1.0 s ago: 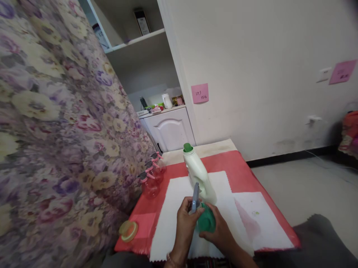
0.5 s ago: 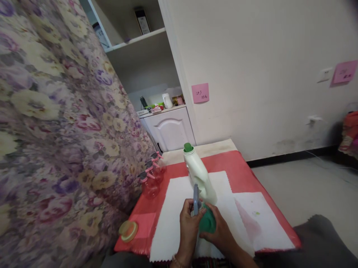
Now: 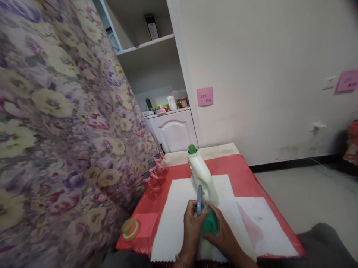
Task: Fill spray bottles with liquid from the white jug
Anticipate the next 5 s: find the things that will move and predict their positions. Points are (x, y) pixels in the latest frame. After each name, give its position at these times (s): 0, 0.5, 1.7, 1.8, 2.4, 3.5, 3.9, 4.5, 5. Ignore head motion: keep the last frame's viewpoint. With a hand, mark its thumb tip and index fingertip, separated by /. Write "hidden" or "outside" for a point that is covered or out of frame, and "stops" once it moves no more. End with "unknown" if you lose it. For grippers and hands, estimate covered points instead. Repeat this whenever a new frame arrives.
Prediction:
left hand: (208, 210)/(203, 207) (206, 213)/(203, 208) (202, 199)/(203, 200) stops
right hand: (207, 231)/(209, 206) (204, 213)/(200, 204) (204, 211)/(201, 205) stops

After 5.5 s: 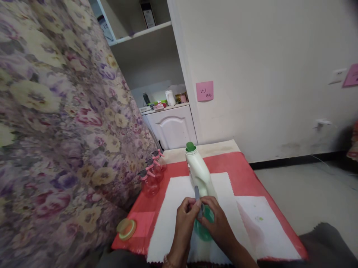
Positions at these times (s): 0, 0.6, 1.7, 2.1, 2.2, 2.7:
green spray bottle with grey trigger: (203, 226) (203, 226) (208, 221) (219, 224) (220, 225) (220, 221)
left hand: (201, 201)/(199, 207) (202, 200)/(199, 207) (197, 222)/(198, 213) (206, 228)/(206, 213) (208, 231)/(209, 215) (198, 223)/(201, 219)
right hand: (202, 214)/(199, 203) (203, 214)/(199, 204) (202, 230)/(212, 206) (220, 244)/(216, 205) (221, 246)/(215, 206) (229, 233)/(230, 207)

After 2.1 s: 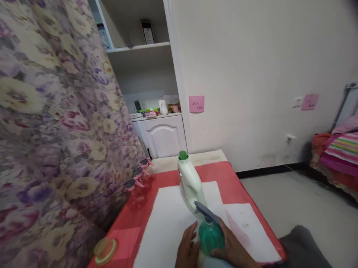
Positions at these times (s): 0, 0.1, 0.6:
left hand: (198, 241)/(198, 225) (200, 244)/(201, 226) (191, 236)/(193, 231)
right hand: (213, 257)/(208, 215) (214, 258)/(207, 216) (220, 244)/(221, 216)

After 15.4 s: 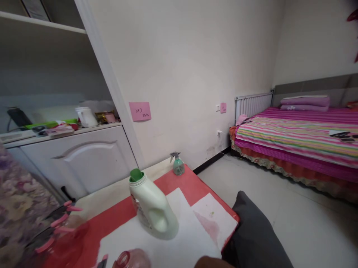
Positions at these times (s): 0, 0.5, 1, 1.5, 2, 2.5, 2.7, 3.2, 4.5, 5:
white jug with green spout: (153, 206) (153, 206) (153, 206) (153, 206) (151, 217) (153, 212) (164, 214) (177, 240) (169, 246) (171, 243)

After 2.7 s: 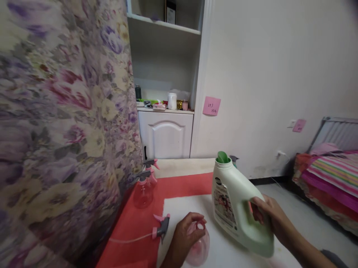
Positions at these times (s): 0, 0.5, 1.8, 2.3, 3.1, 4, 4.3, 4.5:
white jug with green spout: (239, 206) (261, 242) (258, 243) (262, 242) (268, 242) stops
translucent pink spray bottle: (197, 243) (197, 247) (196, 252) stops
right hand: (251, 197)/(261, 217) (278, 243)/(279, 252) (260, 241)/(263, 237) (258, 236)/(263, 233) (258, 232)/(265, 229) stops

